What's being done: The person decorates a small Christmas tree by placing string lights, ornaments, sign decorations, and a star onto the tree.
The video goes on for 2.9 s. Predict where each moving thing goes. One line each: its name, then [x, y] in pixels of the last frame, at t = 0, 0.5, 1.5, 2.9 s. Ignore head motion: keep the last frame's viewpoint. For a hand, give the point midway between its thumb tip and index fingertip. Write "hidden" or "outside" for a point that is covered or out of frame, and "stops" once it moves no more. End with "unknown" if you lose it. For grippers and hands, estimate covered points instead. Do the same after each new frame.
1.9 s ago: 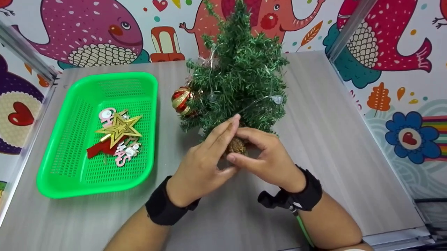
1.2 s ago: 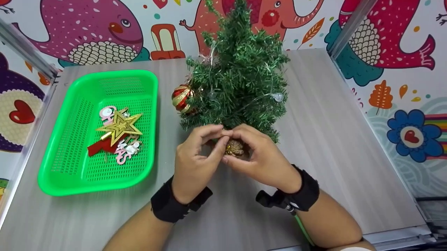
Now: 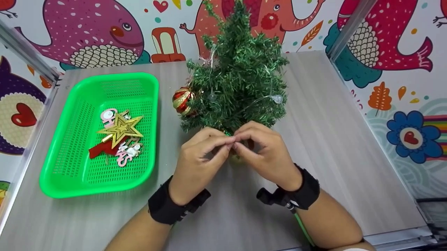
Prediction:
pine cone ornament: [236, 151] [235, 151] [229, 108] [234, 106]
left hand: [233, 145] [230, 141] [222, 90] [229, 85]
right hand: [232, 146] [242, 143] [237, 90] [243, 85]

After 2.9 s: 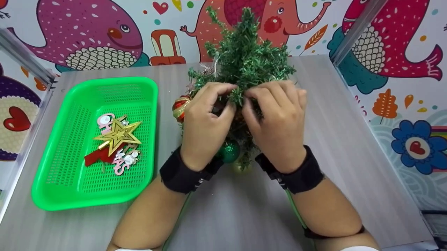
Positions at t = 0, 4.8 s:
pine cone ornament: [238, 119] [202, 80]
small Christmas tree: [242, 77] [237, 84]
left hand: [233, 96] [221, 142]
right hand: [248, 97] [247, 124]

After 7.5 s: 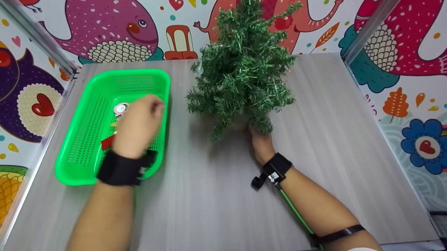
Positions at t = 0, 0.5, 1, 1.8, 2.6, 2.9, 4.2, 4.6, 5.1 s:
red ribbon bow: [108, 143] [108, 143] [123, 138] [143, 95] [175, 92] [217, 113] [244, 138] [243, 119] [244, 93]
left hand: [163, 111] [110, 131] [118, 141] [134, 97] [158, 95] [201, 118] [238, 139] [232, 118] [228, 96]
right hand: [252, 119] [252, 120] [252, 120] [252, 120] [272, 118] [277, 120] [243, 139] [254, 118] [260, 91]

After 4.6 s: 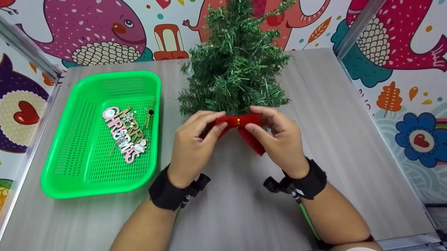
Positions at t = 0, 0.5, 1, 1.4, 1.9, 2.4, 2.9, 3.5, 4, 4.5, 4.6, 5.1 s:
red ribbon bow: [238, 123] [239, 95] [240, 90] [240, 91] [240, 91] [239, 92] [236, 94] stops
left hand: [227, 122] [221, 99] [219, 88] [219, 95] [221, 98] [215, 96] [191, 102] [112, 87] [126, 125] [124, 129] [122, 124] [113, 103]
right hand: [250, 121] [255, 93] [252, 86] [251, 84] [254, 84] [256, 87] [221, 135] [199, 164] [198, 167] [197, 169] stops

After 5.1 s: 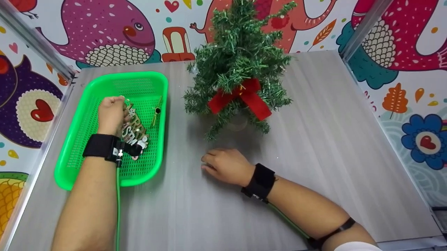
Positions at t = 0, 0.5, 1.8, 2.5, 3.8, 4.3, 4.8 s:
Merry Christmas sign: [133, 127] [138, 112] [198, 156] [185, 128] [243, 150] [243, 141] [243, 153]
left hand: [123, 101] [105, 80] [197, 157] [193, 150] [235, 146] [209, 127] [235, 138]
right hand: [203, 169] [203, 169] [202, 163] [205, 155] [264, 141] [273, 129] [276, 139]

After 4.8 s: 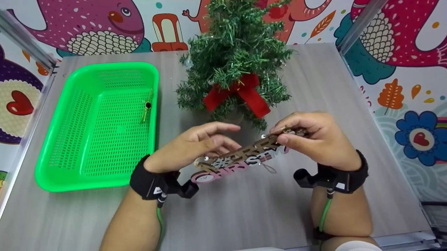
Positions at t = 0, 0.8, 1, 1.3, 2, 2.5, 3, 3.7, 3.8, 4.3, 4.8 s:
Merry Christmas sign: [243, 158] [250, 166] [250, 153] [234, 159] [249, 124] [238, 120] [238, 120] [237, 121] stops
left hand: [232, 137] [229, 146] [217, 130] [237, 120] [221, 77] [219, 63] [221, 71] [219, 74] [218, 72] [156, 51] [147, 84]
right hand: [275, 139] [277, 148] [272, 145] [256, 140] [269, 87] [264, 60] [262, 71] [255, 79] [257, 79] [275, 85] [256, 133]

